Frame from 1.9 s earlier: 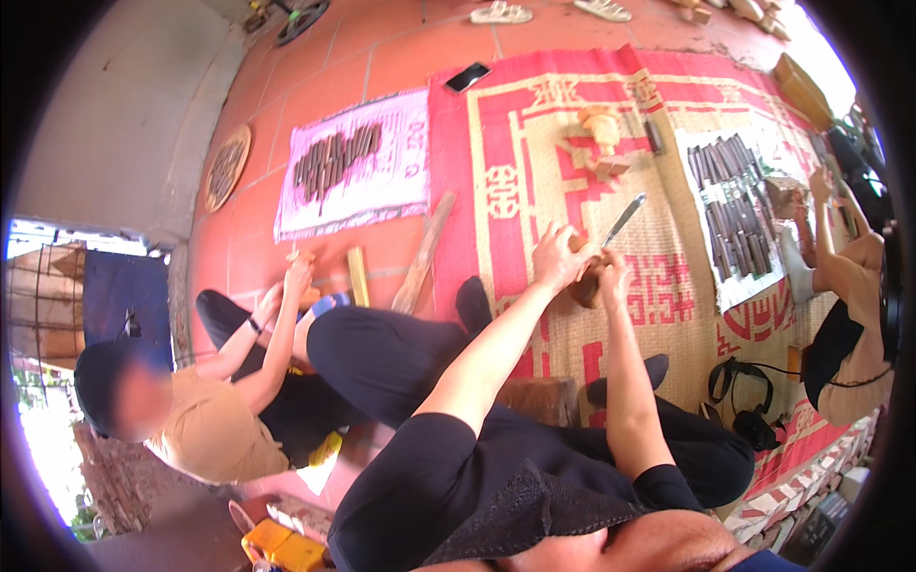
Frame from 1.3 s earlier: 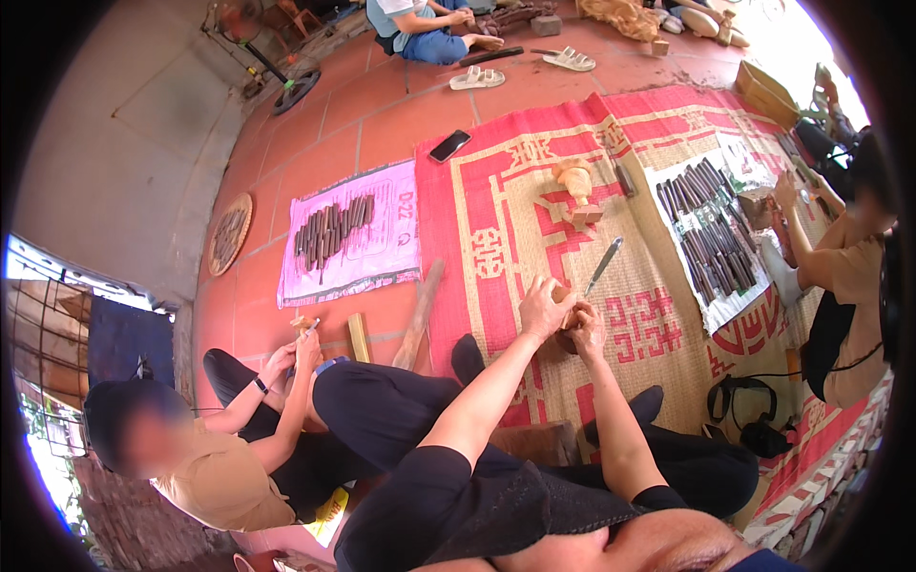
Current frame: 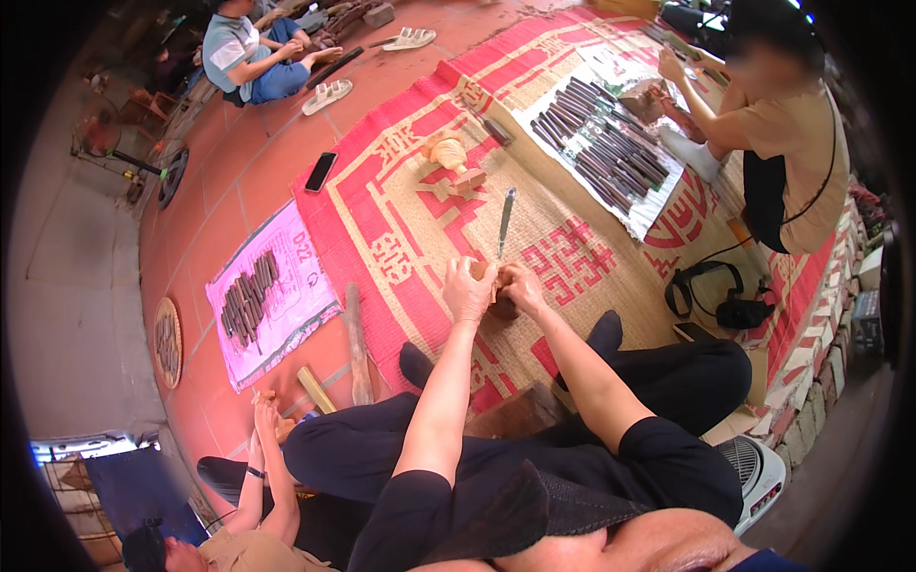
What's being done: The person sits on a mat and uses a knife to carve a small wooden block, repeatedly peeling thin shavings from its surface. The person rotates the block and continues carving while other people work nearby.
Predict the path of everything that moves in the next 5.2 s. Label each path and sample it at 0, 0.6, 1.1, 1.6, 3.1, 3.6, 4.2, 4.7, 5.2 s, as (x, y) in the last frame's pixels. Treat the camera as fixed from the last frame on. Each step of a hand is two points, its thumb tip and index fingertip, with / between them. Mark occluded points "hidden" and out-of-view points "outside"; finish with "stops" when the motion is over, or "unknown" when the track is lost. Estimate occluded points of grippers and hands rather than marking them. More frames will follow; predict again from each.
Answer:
small dark carving tool: (502, 277) (506, 278) (529, 298) (517, 289) (512, 293) stops
left hand: (494, 267)/(476, 266) (495, 267)/(478, 264) (471, 261)/(453, 262) (502, 263)/(480, 262) stops
right hand: (502, 292)/(505, 284) (499, 288)/(504, 281) (526, 297)/(530, 296) (514, 294)/(520, 289) (510, 297)/(520, 292) stops

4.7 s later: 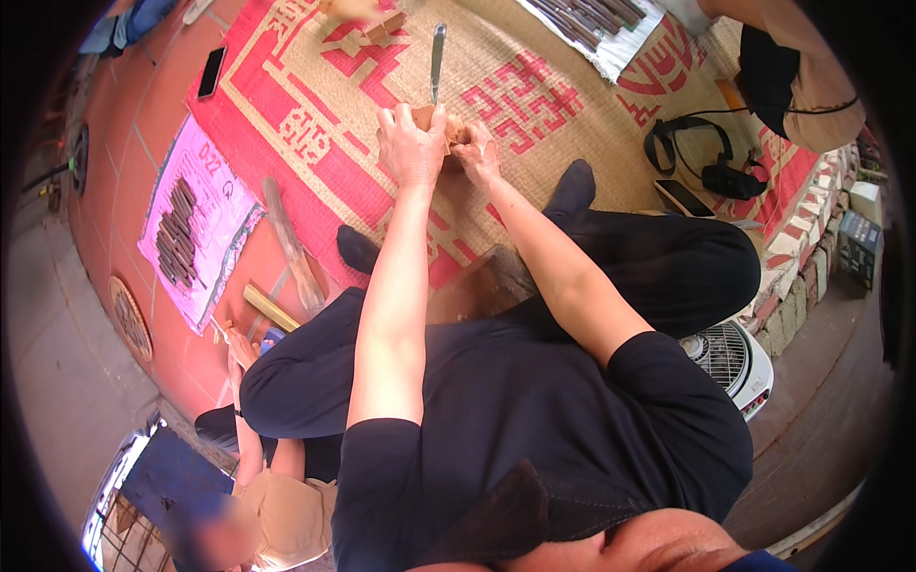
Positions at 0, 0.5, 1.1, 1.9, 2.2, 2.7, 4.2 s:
carved wooden figurine with block base: (444, 129) (444, 129) (442, 129) (436, 136) (411, 141) (403, 149) (404, 136)
small dark carving tool: (455, 146) (457, 148) (459, 153) (471, 151) (467, 148) (453, 152) (457, 128)
left hand: (443, 111)/(412, 112) (442, 111)/(411, 113) (442, 112)/(409, 112) (431, 109)/(401, 114) (389, 118)/(357, 118) (358, 141)/(356, 150) (356, 95)/(362, 114)
right hand: (453, 146)/(463, 143) (454, 153)/(462, 148) (456, 157)/(465, 150) (466, 155)/(478, 150) (459, 154)/(472, 152) (450, 154)/(460, 153) (449, 123)/(449, 119)

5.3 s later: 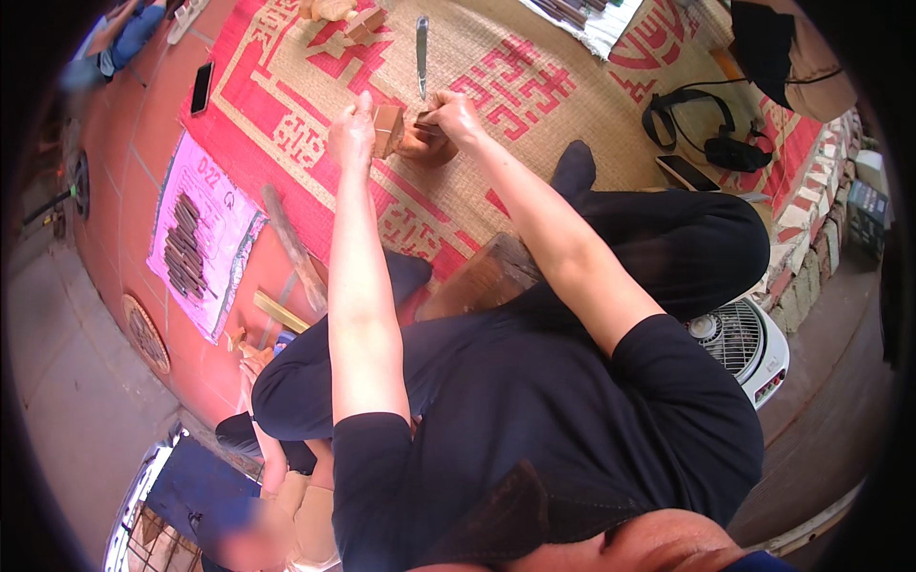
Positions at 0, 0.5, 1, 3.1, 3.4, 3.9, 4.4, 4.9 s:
carved wooden figurine with block base: (399, 134) (408, 133) (407, 129) (421, 138) stops
small dark carving tool: (425, 120) (426, 122) (430, 118) (443, 127) (445, 141) (444, 134) (449, 131) (445, 125)
left hand: (366, 91)/(363, 108) (381, 92)/(376, 108) (379, 95)/(376, 112) (402, 108)/(395, 129) stops
right hand: (416, 124)/(420, 118) (420, 131)/(424, 127) (426, 132)/(429, 124) (436, 140)/(439, 134) (438, 156)/(436, 149) (434, 146)/(425, 133) (443, 139)/(443, 133) (439, 140)/(437, 132)

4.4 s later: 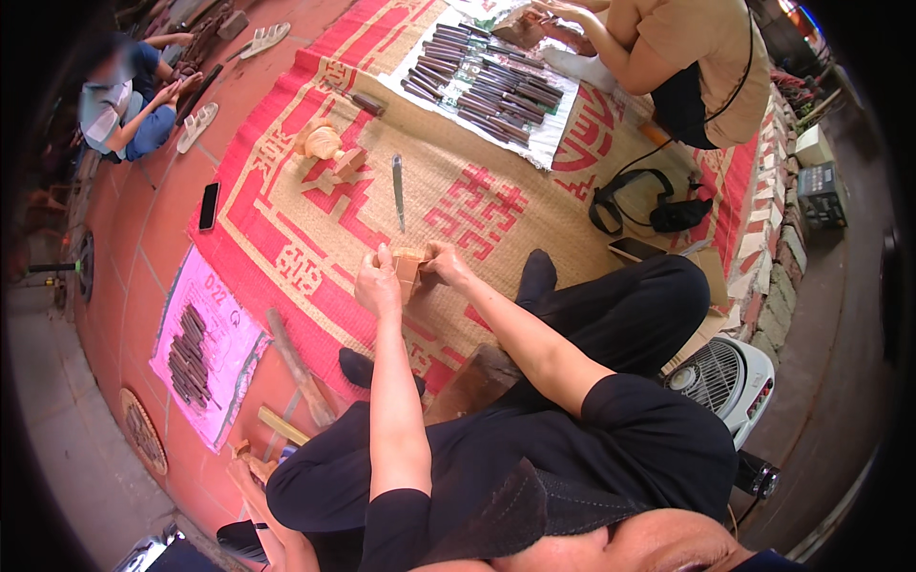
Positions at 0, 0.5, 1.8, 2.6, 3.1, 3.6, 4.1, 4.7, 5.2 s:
right hand: (420, 270)/(420, 265) (417, 271)/(415, 264) (411, 283)/(415, 276) (411, 276)/(413, 271) (410, 285)/(410, 275) (406, 283)/(396, 270) (409, 282)/(401, 267) (415, 273)/(412, 268) (409, 280)/(400, 271)

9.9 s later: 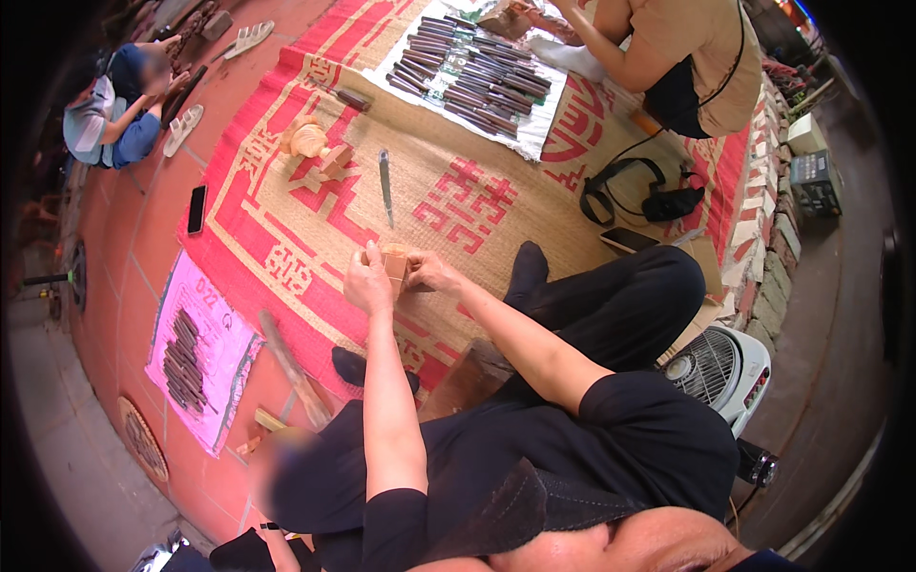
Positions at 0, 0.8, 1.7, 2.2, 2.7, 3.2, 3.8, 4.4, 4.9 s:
left hand: (371, 243)/(371, 258) (372, 243)/(371, 259) (372, 242)/(371, 258) (373, 241)/(371, 257) (372, 244)/(370, 259) (371, 242)/(370, 258) (372, 242)/(370, 257) (370, 241)/(368, 259) (349, 243)/(352, 256)
right hand: (407, 279)/(404, 273) (405, 275)/(404, 268) (404, 275)/(401, 265) (405, 270)/(399, 259) (403, 276)/(397, 268) (409, 274)/(410, 266) (407, 275)/(399, 265) (412, 263)/(416, 259) (413, 261)/(419, 256)

